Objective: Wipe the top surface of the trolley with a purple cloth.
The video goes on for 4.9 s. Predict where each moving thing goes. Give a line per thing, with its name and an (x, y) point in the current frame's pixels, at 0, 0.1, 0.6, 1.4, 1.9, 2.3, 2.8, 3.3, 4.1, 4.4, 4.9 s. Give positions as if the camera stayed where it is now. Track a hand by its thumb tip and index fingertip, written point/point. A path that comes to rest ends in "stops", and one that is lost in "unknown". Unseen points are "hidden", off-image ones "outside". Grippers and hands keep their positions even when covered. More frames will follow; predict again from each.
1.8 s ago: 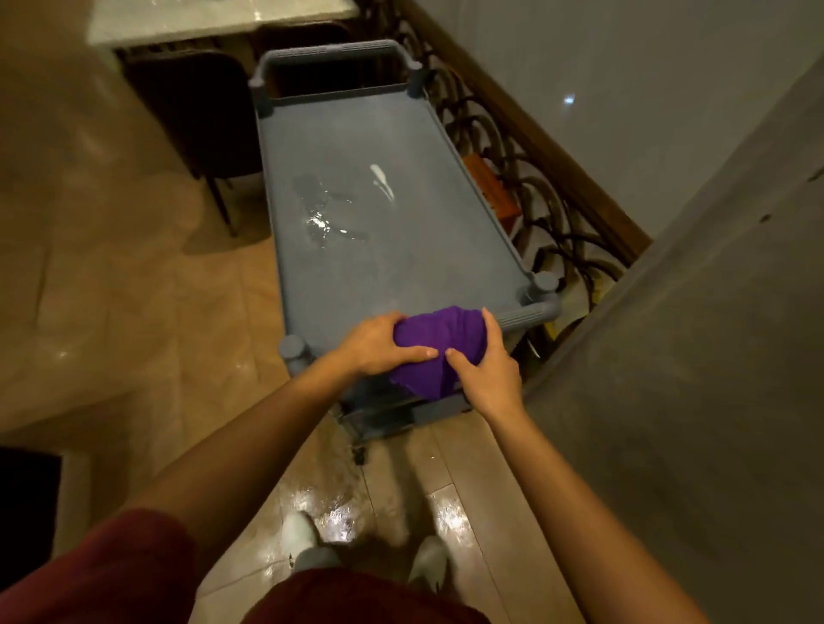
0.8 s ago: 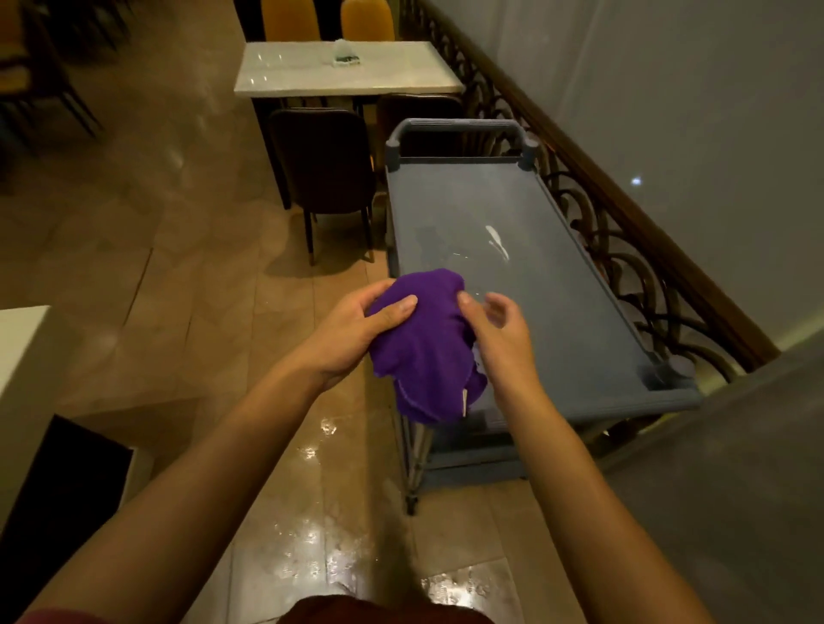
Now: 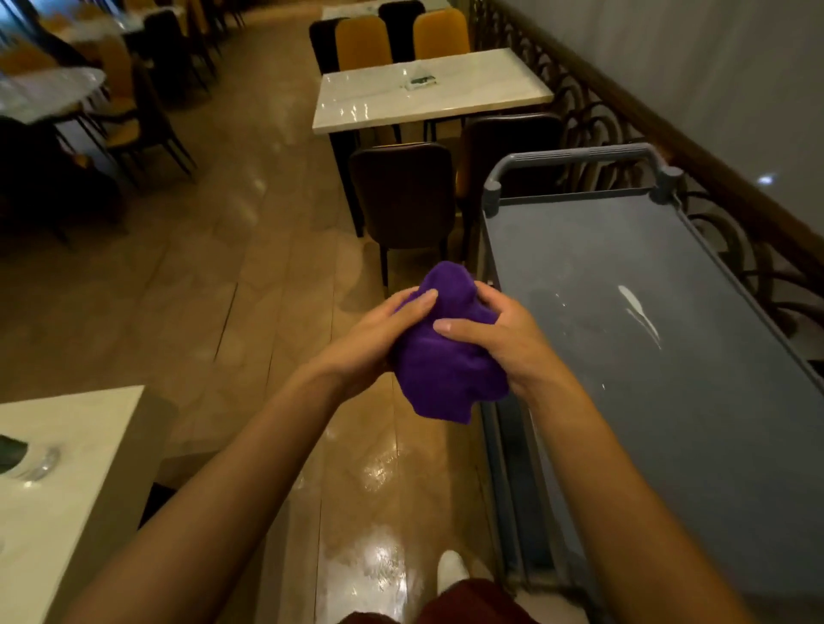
purple cloth: (447, 345) (453, 316) (522, 245) (594, 206) (605, 191) (571, 195) (625, 205) (589, 222) (607, 242) (645, 296) (660, 307)
left hand: (438, 297)/(442, 298) (459, 273)/(462, 283) (509, 220)/(518, 209) (600, 191)/(610, 195) (586, 199)/(592, 197) (551, 186)/(566, 185) (550, 226)/(569, 205) (544, 244)/(556, 217) (556, 246)/(567, 230) (555, 247)/(568, 232) (602, 270)/(613, 257)
right hand: (435, 325)/(445, 284) (443, 294)/(452, 256) (543, 229)/(538, 234) (609, 211)/(635, 221) (603, 177)/(632, 206) (586, 195)/(605, 210) (613, 209)/(653, 199) (571, 219)/(601, 215) (585, 251)/(612, 234) (625, 311)/(641, 297) (636, 316)/(660, 297)

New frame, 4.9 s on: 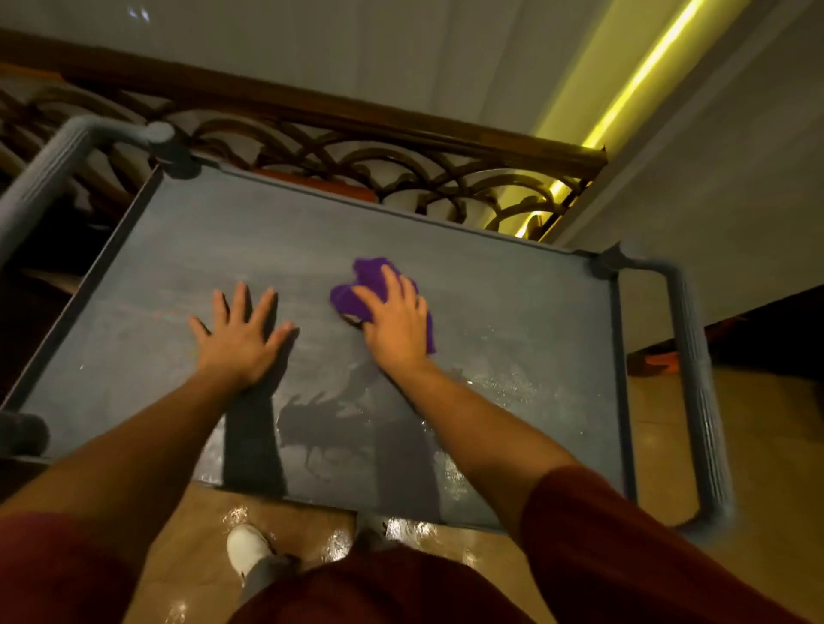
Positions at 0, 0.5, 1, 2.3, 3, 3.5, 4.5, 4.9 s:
purple cloth: (376, 299) (543, 333) (588, 403) (483, 368) (275, 371) (224, 380) (366, 407) (444, 432)
left hand: (288, 323)/(264, 290) (302, 336)/(273, 297) (307, 340)/(278, 304) (223, 393)/(203, 323) (174, 442)/(163, 357) (120, 468)/(107, 373) (177, 395)/(164, 360) (198, 395)/(185, 363)
right hand: (369, 324)/(360, 288) (535, 354)/(536, 324) (579, 429)/(585, 398) (478, 381)/(498, 349) (267, 395)/(264, 355) (224, 406)/(214, 368) (353, 441)/(353, 402) (451, 479)/(444, 438)

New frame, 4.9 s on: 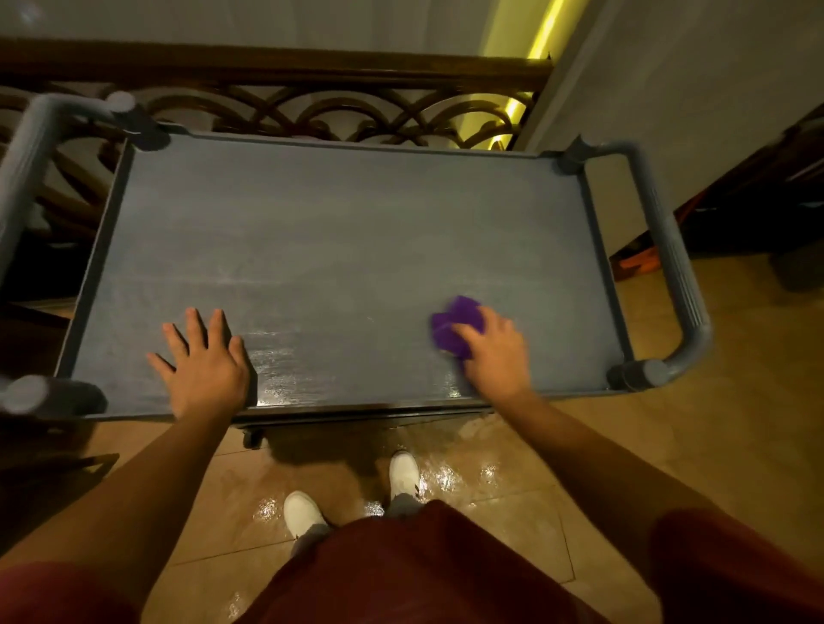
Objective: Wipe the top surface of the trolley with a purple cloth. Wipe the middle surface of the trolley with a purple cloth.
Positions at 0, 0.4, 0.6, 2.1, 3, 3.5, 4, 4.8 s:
purple cloth: (458, 328) (568, 330) (578, 329) (346, 508) (395, 425) (380, 387) (380, 392) (392, 364)
left hand: (234, 337)/(213, 315) (234, 344)/(213, 322) (203, 379)/(177, 344) (360, 493)/(355, 469) (396, 395)/(398, 394) (378, 363)/(375, 342) (373, 371)/(375, 354) (313, 372)/(286, 342)
right hand: (474, 364)/(460, 333) (567, 357)/(571, 328) (568, 344)/(583, 315) (326, 525)/(350, 452) (383, 444)/(402, 396) (371, 404)/(385, 366) (370, 407)/(383, 372) (389, 350)/(388, 338)

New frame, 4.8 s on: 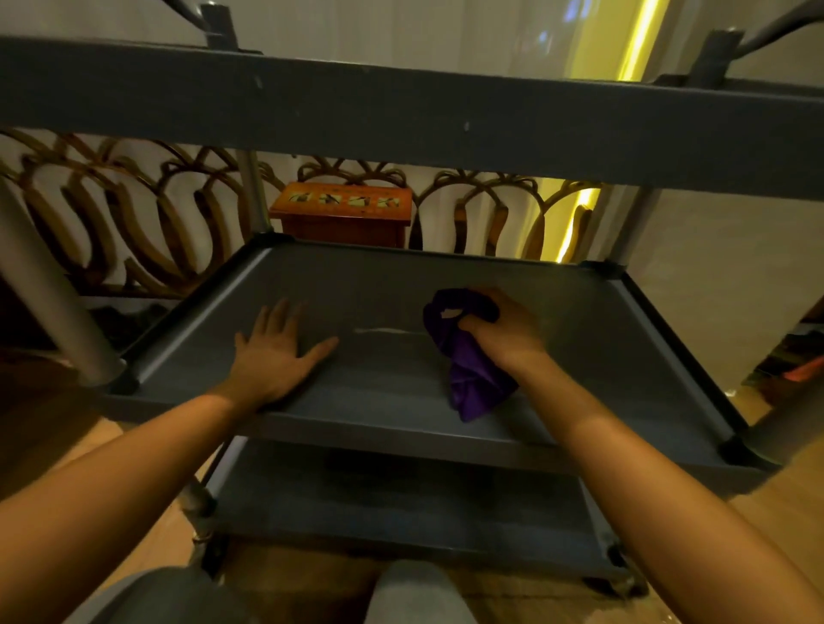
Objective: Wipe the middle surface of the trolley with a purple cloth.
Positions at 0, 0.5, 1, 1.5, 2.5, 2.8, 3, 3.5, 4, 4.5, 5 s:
purple cloth: (467, 350) (543, 317) (520, 322) (410, 313) (278, 383) (251, 382) (363, 397) (371, 376) (451, 367) (567, 372) (601, 332)
left hand: (333, 340)/(306, 300) (300, 327)/(278, 297) (296, 354)/(270, 326) (225, 375)/(206, 346) (185, 346)/(173, 333) (208, 364)/(191, 342) (209, 380)/(207, 342) (290, 367)/(266, 347) (379, 375)/(356, 345) (381, 370)/(364, 355) (400, 363)/(387, 333)
right hand: (465, 314)/(463, 300) (550, 289)/(558, 286) (520, 322)/(526, 302) (408, 316)/(423, 287) (305, 387)/(261, 370) (283, 396)/(248, 369) (402, 422)/(367, 392) (385, 397)/(373, 357) (469, 385)/(466, 346) (579, 391)/(585, 352) (611, 343)/(629, 315)

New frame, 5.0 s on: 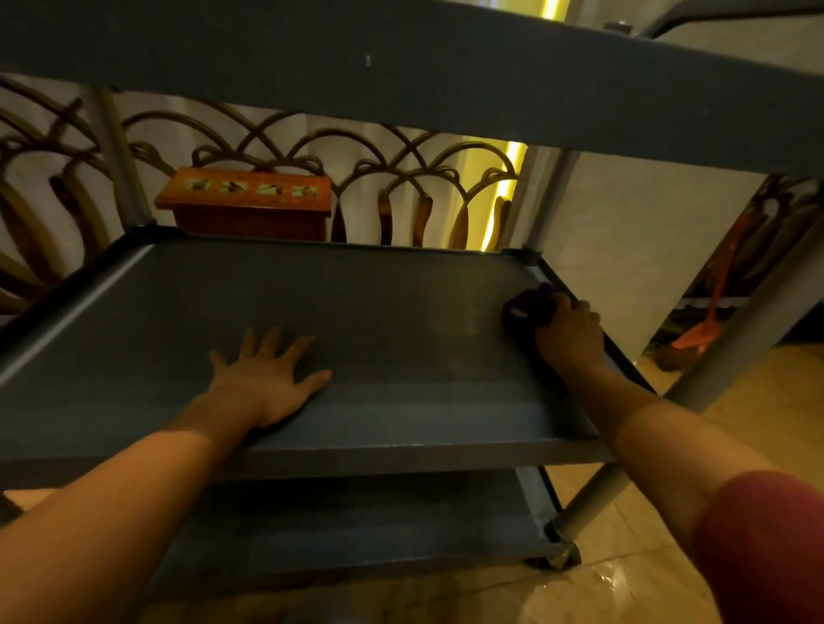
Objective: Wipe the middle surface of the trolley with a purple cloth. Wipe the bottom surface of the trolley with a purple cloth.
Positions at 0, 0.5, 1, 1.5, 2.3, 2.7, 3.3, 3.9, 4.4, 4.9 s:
purple cloth: (532, 318) (296, 319) (236, 338) (248, 555) (315, 560) (329, 505) (410, 442) (423, 444) (344, 437) (260, 455)
left hand: (326, 370)/(310, 336) (314, 345)/(271, 305) (76, 409)/(16, 362) (116, 564)/(84, 504) (228, 542)/(216, 495) (254, 517)/(243, 473) (227, 517)/(214, 477) (239, 534)/(210, 490) (192, 559)/(174, 512) (185, 564)/(157, 520)
right hand: (542, 328)/(555, 300) (301, 315)/(292, 307) (237, 295)/(242, 287) (236, 513)/(241, 477) (310, 544)/(315, 513) (321, 489)/(329, 468) (410, 429)/(419, 420) (416, 442)/(426, 426) (348, 437)/(352, 415) (264, 473)/(266, 443)

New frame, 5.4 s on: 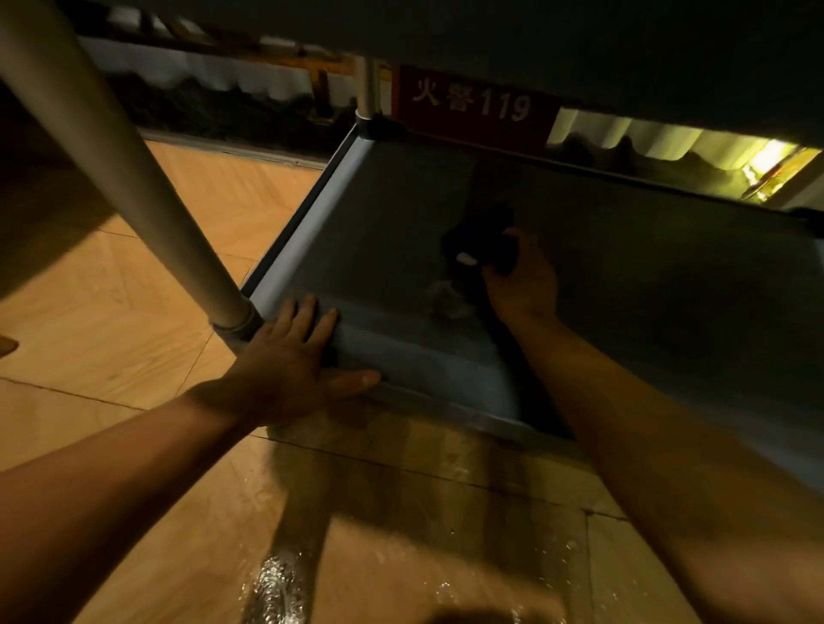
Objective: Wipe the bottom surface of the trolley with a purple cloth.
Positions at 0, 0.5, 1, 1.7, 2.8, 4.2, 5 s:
purple cloth: (479, 253) (417, 317) (426, 311) (453, 340) (653, 371) (568, 539) hidden
left hand: (374, 375)/(338, 301) (357, 398)/(328, 288) (377, 399)/(335, 305) (389, 433)/(365, 318) (415, 410)/(378, 313) (682, 433)/(629, 459) unknown
right hand: (490, 262)/(507, 233) (447, 345)/(412, 311) (386, 325)/(408, 286) (411, 370)/(431, 372) (635, 372)/(635, 346) (547, 559)/(564, 444) unknown

